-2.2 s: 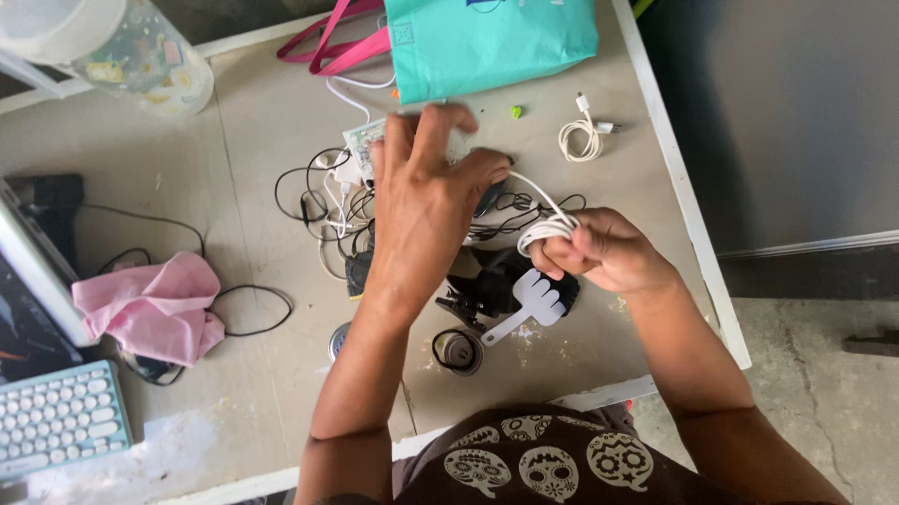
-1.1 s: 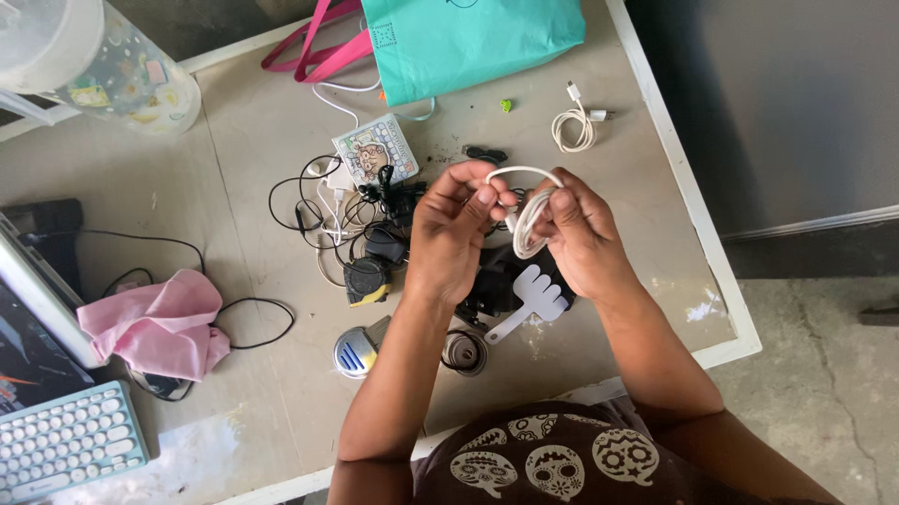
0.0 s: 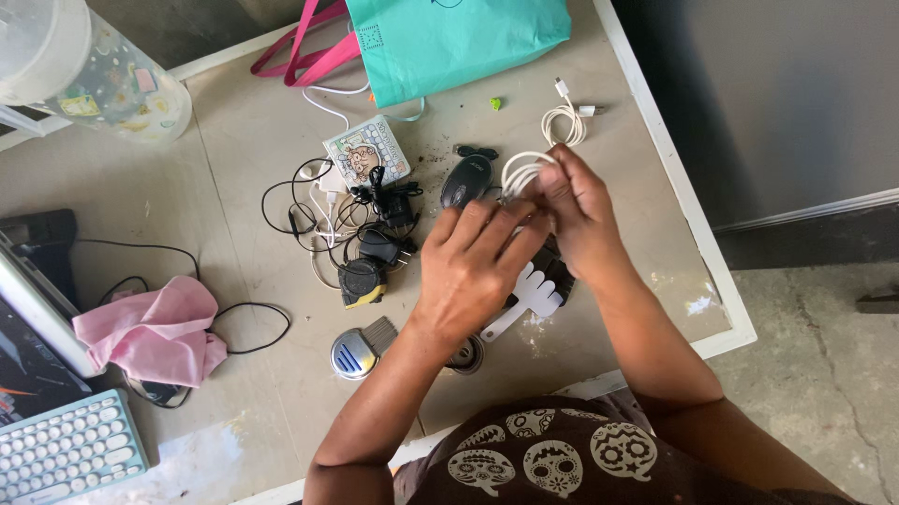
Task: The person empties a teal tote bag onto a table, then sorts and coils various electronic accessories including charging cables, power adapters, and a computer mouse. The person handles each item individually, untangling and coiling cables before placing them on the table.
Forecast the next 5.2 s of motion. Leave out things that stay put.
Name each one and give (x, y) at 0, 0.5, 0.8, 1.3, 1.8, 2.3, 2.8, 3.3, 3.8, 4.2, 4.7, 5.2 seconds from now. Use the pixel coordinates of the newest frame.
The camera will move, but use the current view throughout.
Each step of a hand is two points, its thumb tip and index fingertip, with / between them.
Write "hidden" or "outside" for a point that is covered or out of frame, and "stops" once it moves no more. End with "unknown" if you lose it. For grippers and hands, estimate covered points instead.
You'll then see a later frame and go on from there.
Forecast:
white USB cable: (523, 175) (550, 174) (531, 173) (532, 171) (535, 174) (512, 174) (547, 180) (490, 199) (508, 230) (504, 225) (499, 224) (501, 206)
left hand: (522, 245)/(539, 221) (468, 219)/(483, 207) (501, 211)/(501, 200) (505, 205)/(493, 192) (495, 223)/(495, 193) (506, 209)/(506, 181) (522, 273)/(526, 251) (533, 257)/(535, 237) (506, 207)/(496, 196) (515, 237)/(506, 205) (491, 224)/(474, 196) (513, 233)/(506, 202)
right hand: (548, 170)/(533, 179) (594, 148)/(573, 171) (584, 161)/(554, 161) (579, 173)/(559, 178) (552, 185)/(546, 177) (531, 195)/(529, 185) (574, 155)/(565, 159) (508, 238)/(487, 198) (528, 235)/(533, 215) (519, 220)/(527, 201) (518, 216)/(521, 201) (525, 205)/(514, 207)

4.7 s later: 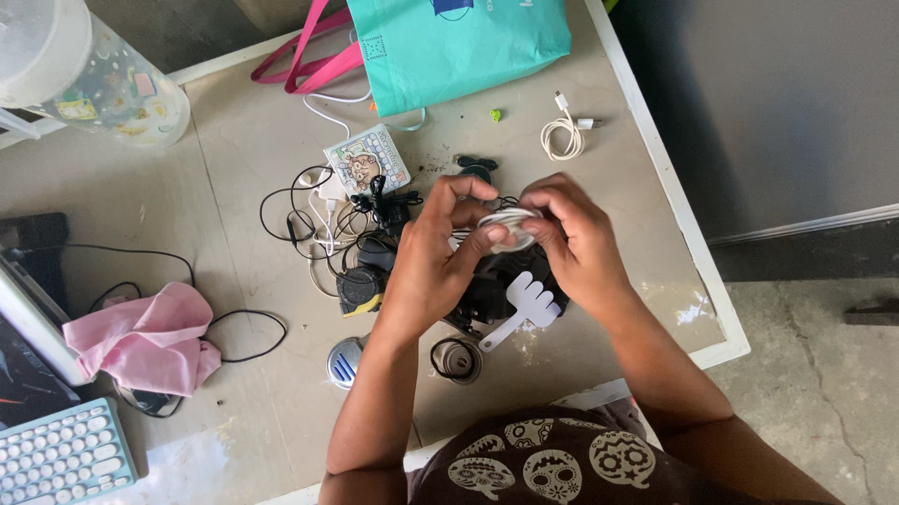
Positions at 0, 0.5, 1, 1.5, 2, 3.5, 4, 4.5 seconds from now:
white USB cable: (508, 229) (512, 210) (565, 191) (608, 149) (584, 152) stops
black adapter with bundled cord: (389, 212) (389, 212) (389, 212) (389, 212) (389, 212) (382, 211) (393, 235) (215, 215)
black earphones: (299, 219) (299, 219) (299, 219) (299, 219) (299, 219) (259, 272) (265, 266) (265, 266)
left hand: (498, 228)/(482, 201) (521, 238)/(515, 207) (527, 233)/(515, 178) (429, 223)/(420, 190) (408, 230)/(418, 207) (236, 280)/(193, 262) (435, 227)/(394, 171) (183, 172)/(172, 180)
right hand: (524, 221)/(527, 206) (531, 210)/(519, 212) (581, 192)/(579, 178) (620, 142)/(638, 131) (519, 243)/(517, 228) (402, 195)/(403, 178) (446, 203)/(446, 191) (391, 268)/(387, 222)

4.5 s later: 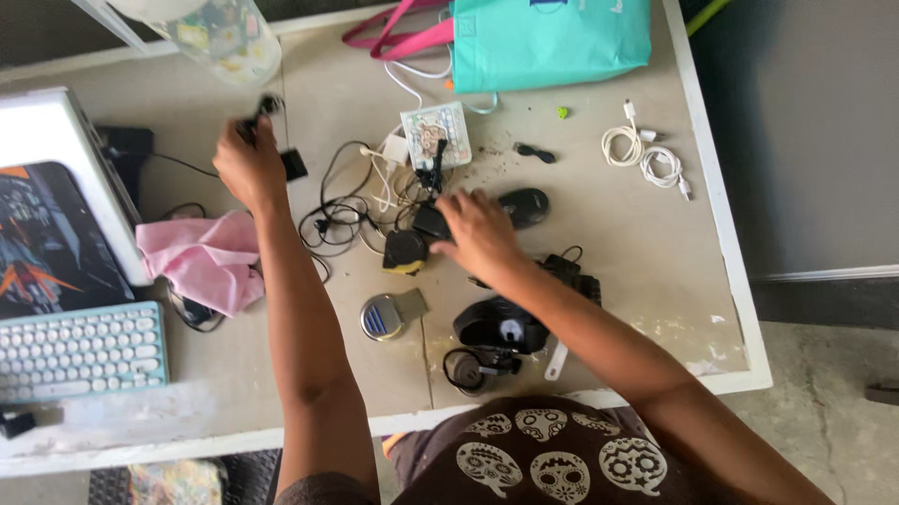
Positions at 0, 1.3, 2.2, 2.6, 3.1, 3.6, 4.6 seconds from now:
black adapter with bundled cord: (289, 164) (274, 194) stops
black power adapter: (430, 223) (295, 169) stops
black and yellow tape measure: (405, 251) (405, 251) (417, 243) (351, 149) (402, 149) (387, 141) hidden
black wired mouse: (521, 209) (529, 281) (530, 263) stops
white fork-shaped plastic tool: (556, 361) (556, 361) (556, 361) (614, 339) (638, 313) stops
teal tote bag with pink handles: (548, 41) (548, 41) (548, 41) (548, 41) (540, 36) outside hidden
left hand: (267, 119)/(255, 125) (415, 213)/(389, 178) (447, 276)/(428, 227) (334, 154)/(337, 111) (364, 139)/(383, 115) (383, 148)/(367, 117) (406, 147)/(390, 123)
right hand: (438, 249)/(444, 203) (521, 275)/(517, 268) (606, 341)/(595, 313) (607, 361)/(604, 333) (451, 114)/(441, 81) (559, 23)/(546, 22) unknown

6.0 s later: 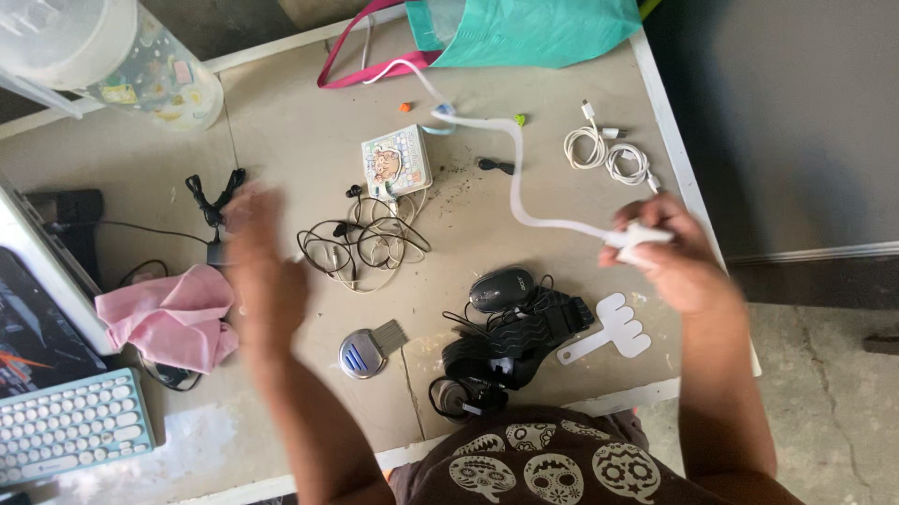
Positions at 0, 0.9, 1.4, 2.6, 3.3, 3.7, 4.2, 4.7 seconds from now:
white charger with cable: (639, 243) (587, 275) (588, 238) (578, 261) (603, 263) (609, 254) (591, 279) (595, 239)
left hand: (290, 262)/(272, 197) (536, 219)/(537, 212) (568, 230)/(563, 228) (148, 43)/(156, 22) (491, 338)/(512, 188) (558, 256)/(556, 248) (575, 248)/(571, 240) (553, 241)/(559, 232)
right hand: (646, 248)/(654, 225) (623, 217)/(602, 196) (602, 240)/(570, 241) (611, 264)/(588, 263) (650, 195)/(633, 223) (658, 198)/(631, 199) (596, 243)/(565, 258) (643, 204)/(608, 210)

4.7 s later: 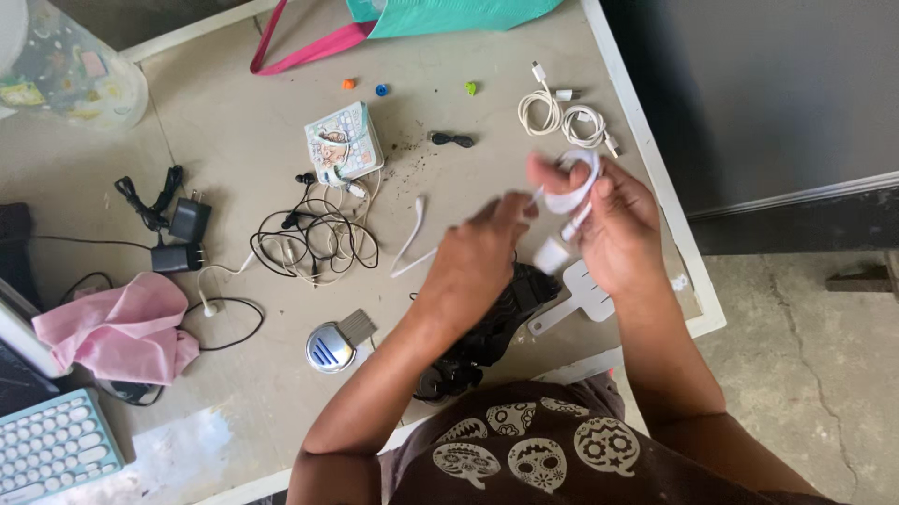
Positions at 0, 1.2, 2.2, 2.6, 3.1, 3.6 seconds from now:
white charger with cable: (565, 217) (530, 247) (581, 197) (542, 216) (545, 213) (527, 191)
left hand: (522, 223)/(527, 213) (520, 207)/(522, 194) (455, 233)/(459, 224) (479, 184)/(466, 186) (488, 240)/(475, 182) (534, 241)/(537, 226)
right hand: (611, 178)/(576, 186) (540, 241)/(516, 244) (625, 137)/(604, 158) (579, 158)/(561, 161) (572, 166)/(556, 175) (542, 180)/(532, 190)

